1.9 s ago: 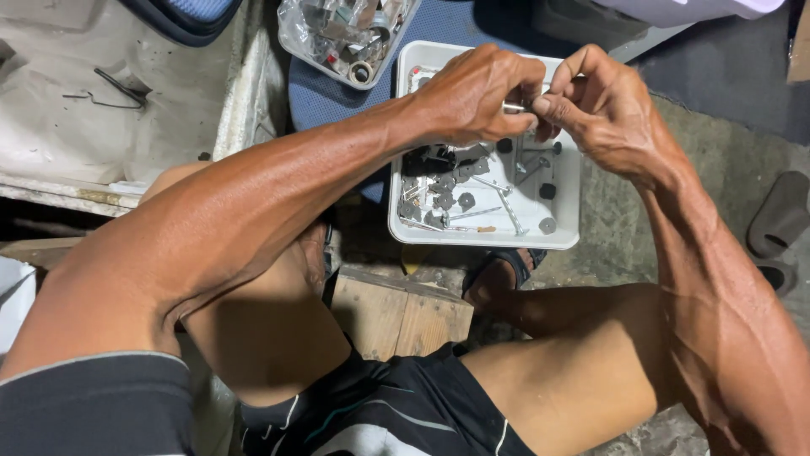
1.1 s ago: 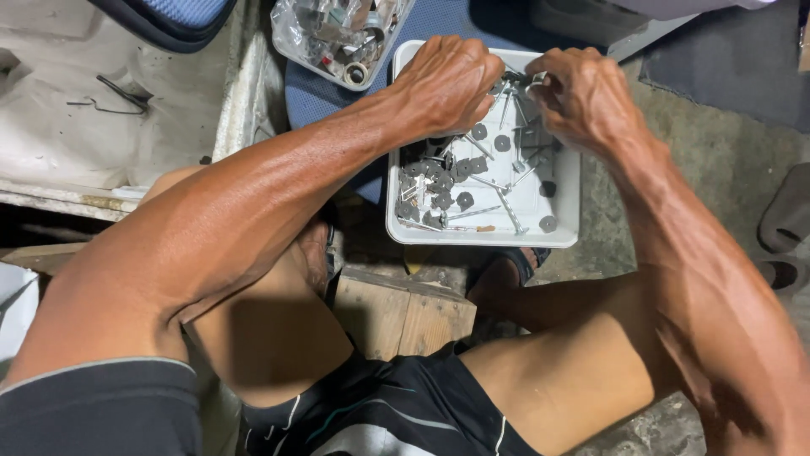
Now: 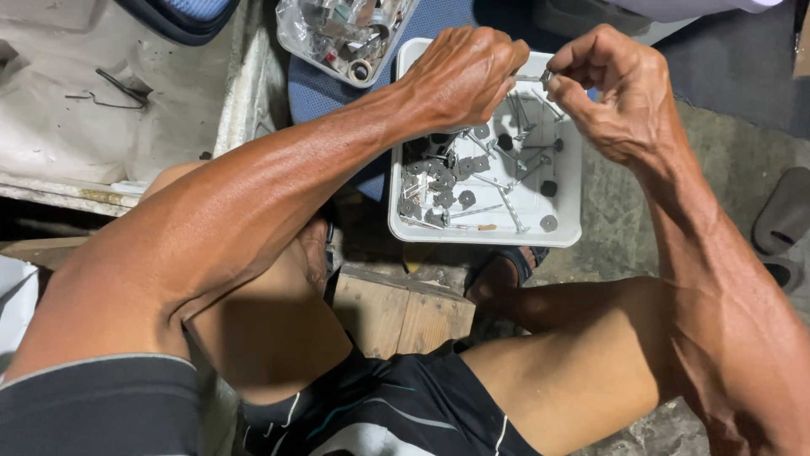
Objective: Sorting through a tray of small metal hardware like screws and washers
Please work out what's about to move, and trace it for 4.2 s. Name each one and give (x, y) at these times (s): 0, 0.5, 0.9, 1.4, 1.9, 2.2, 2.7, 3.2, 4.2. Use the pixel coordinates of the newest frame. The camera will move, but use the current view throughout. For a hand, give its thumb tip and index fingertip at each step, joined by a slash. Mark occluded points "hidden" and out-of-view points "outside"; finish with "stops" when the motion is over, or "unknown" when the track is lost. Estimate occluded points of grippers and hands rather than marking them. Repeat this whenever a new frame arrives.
bunch of silver nails: (513, 80) hidden hidden hidden hidden hidden (515, 54) hidden hidden
silver nail with washer: (538, 79) (538, 81) (537, 84) (531, 96) hidden hidden hidden hidden hidden
left hand: (507, 79)/(502, 72) (507, 100)/(523, 92) (530, 97)/(528, 55) (463, 120)/(457, 114) (477, 86)/(464, 63) (475, 73)/(471, 62) (536, 58)/(523, 54) (525, 63)/(524, 67) (474, 78)/(460, 71)
right hand: (555, 80)/(558, 73) (533, 97)/(534, 98) (535, 87)/(548, 90) (553, 98)/(551, 93) (509, 82)/(506, 83) (518, 63)/(513, 68) (542, 41)/(548, 52) (525, 46)/(537, 51) (504, 101)/(494, 84)

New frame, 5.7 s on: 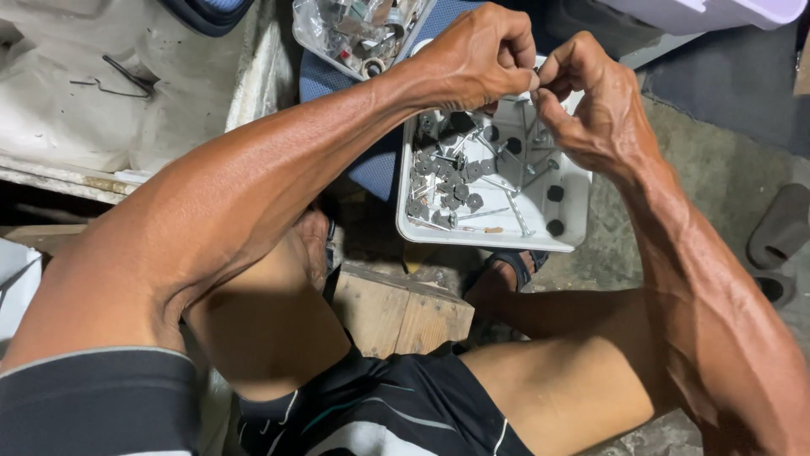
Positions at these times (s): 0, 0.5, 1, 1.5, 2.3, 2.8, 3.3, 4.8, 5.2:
bunch of silver nails: hidden hidden hidden (515, 90) hidden hidden (496, 78) hidden hidden
left hand: (531, 78)/(523, 75) (550, 69)/(533, 67) (563, 76)/(540, 85) (504, 88)/(507, 79) (480, 79)/(492, 71) (497, 95)/(486, 86) (503, 84)/(483, 97) (470, 58)/(453, 51) (467, 84)/(456, 82)
right hand: (548, 93)/(550, 82) (570, 74)/(572, 81) (553, 81)/(558, 103) (546, 111)/(541, 98) (503, 86)/(500, 67) (539, 93)/(536, 74) (546, 82)/(546, 79) (482, 92)/(464, 71) (516, 100)/(511, 84)

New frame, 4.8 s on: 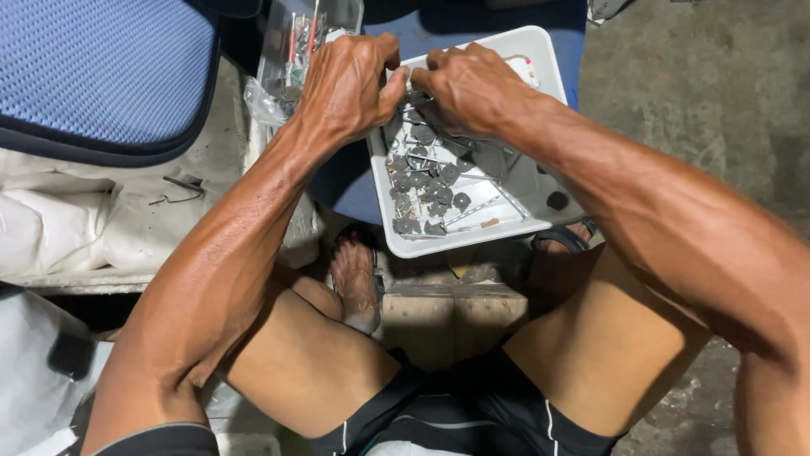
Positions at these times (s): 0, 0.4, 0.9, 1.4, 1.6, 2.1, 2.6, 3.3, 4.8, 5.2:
bunch of silver nails: hidden hidden hidden hidden hidden hidden (450, 69) (445, 65) hidden (426, 86)
left hand: (401, 70)/(384, 70) (411, 92)/(399, 95) (428, 101)/(424, 115) (451, 90)/(446, 85) (438, 120)/(419, 117) (441, 169)/(441, 156) (454, 37)/(448, 55) (451, 60)/(463, 66) (391, 91)/(392, 105) (426, 89)/(417, 79)
right hand: (439, 90)/(416, 77) (460, 89)/(448, 76) (453, 102)/(452, 99) (459, 80)/(465, 86) (504, 63)/(494, 74) (476, 107)/(482, 100) (454, 95)/(467, 109) (469, 81)/(484, 102) (468, 117)/(481, 103) (455, 91)/(459, 69)

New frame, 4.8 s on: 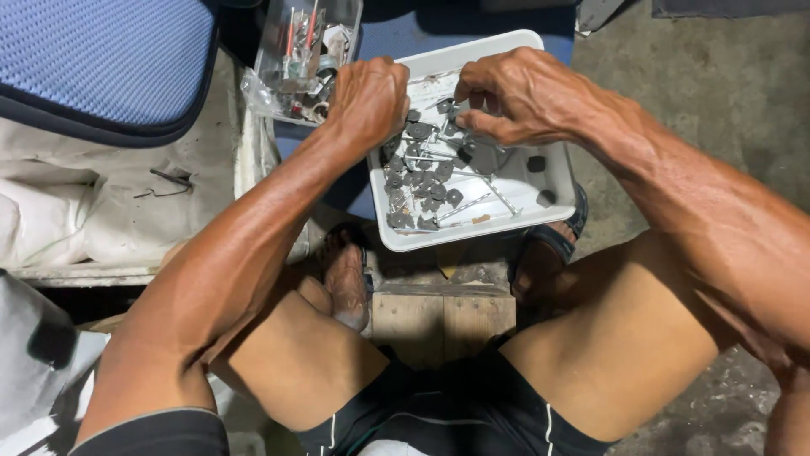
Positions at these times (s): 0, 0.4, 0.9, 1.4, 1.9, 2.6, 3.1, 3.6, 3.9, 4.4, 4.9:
left hand: (388, 90)/(389, 104) (424, 88)/(415, 78) (447, 93)/(442, 83) (440, 72)/(435, 71) (452, 87)/(437, 92) (411, 116)/(411, 97) (399, 97)/(416, 111) (421, 154)/(427, 146) (430, 143)/(418, 161) (461, 150)/(444, 136) (448, 119)/(443, 124)
right hand: (464, 116)/(476, 103) (453, 90)/(457, 69) (456, 87)/(460, 96) (490, 61)/(474, 50) (471, 81)/(472, 83) (482, 105)/(485, 115) (471, 82)/(481, 74) (458, 171)/(463, 151) (480, 132)/(475, 128) (505, 105)/(509, 112) (491, 110)/(481, 101)

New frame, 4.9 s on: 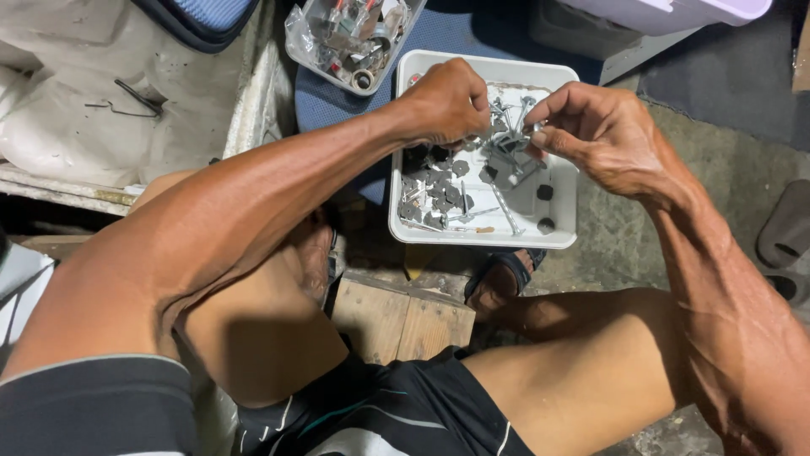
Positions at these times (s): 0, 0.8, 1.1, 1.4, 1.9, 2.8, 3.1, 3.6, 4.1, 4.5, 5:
bunch of silver nails: hidden (481, 134) (476, 126) (452, 130) (457, 128) (468, 124) (466, 124) (471, 120) (449, 124) (449, 128) (472, 107)
silver roofing nail: (532, 130) (508, 126) (500, 120) hidden hidden hidden hidden hidden hidden hidden hidden
silver roofing nail: hidden hidden hidden hidden (506, 130) (508, 113) (511, 105) (507, 112) (482, 137) hidden hidden
left hand: (482, 130)/(480, 134) (496, 129)/(494, 128) (497, 101)/(497, 110) (444, 90)/(455, 110) (432, 94)/(446, 110) (479, 117)/(481, 118) (481, 112)/(482, 116) (482, 107)/(489, 109) (464, 69)/(458, 76) (453, 74)/(448, 83) (500, 89)/(492, 88)
right hand: (535, 135)/(528, 124) (512, 138)/(514, 125) (495, 136)/(513, 136) (490, 143)/(492, 138) (500, 145)/(495, 139) (503, 119)/(514, 102) (504, 116)/(517, 96) (503, 121)/(512, 106) (474, 151)/(483, 134) (497, 181)/(492, 169) (501, 91)/(505, 98)

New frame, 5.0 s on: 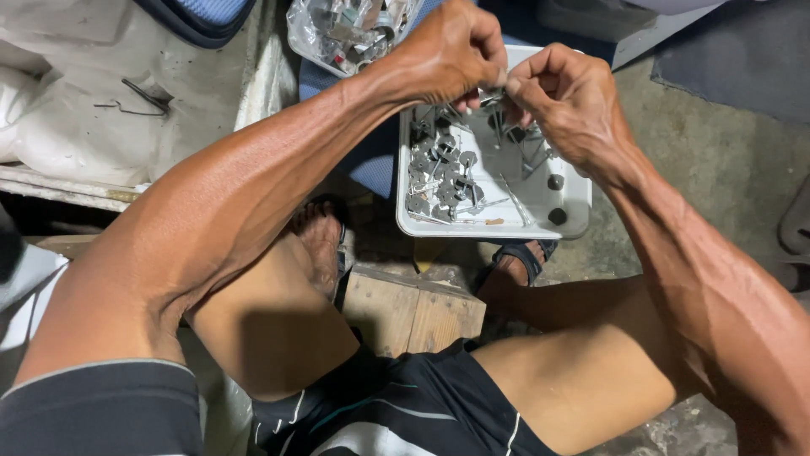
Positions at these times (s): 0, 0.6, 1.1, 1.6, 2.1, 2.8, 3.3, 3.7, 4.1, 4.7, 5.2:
bunch of silver nails: (478, 96) (468, 87) (459, 80) (466, 82) hidden hidden hidden hidden hidden (466, 121) (466, 124)
silver roofing nail: hidden hidden (523, 52) (513, 59) (485, 70) hidden hidden hidden hidden hidden hidden
silver roofing nail: hidden hidden hidden hidden hidden hidden (512, 73) (514, 96) (515, 94) (513, 113) (498, 114)
dark round washer: (495, 92) (465, 48) (479, 61) (485, 64) hidden hidden hidden hidden hidden hidden hidden
left hand: (508, 77)/(499, 76) (459, 40)/(464, 39) (467, 63)/(471, 57) (477, 68)/(480, 61) (469, 67)/(478, 64) (434, 118)/(446, 116) (490, 99)/(493, 104) (458, 161)/(454, 154) (465, 165)/(457, 155) (486, 105)/(485, 104) (487, 111)/(489, 108)
right hand: (509, 79)/(513, 86) (469, 115)/(454, 105) (524, 62)/(521, 54) (513, 60)/(514, 62) (491, 66)/(461, 32) (495, 122)/(495, 124) (515, 83)/(526, 80) (522, 97)/(523, 94) (523, 98)/(525, 91) (520, 117)/(520, 120) (505, 122)/(515, 123)

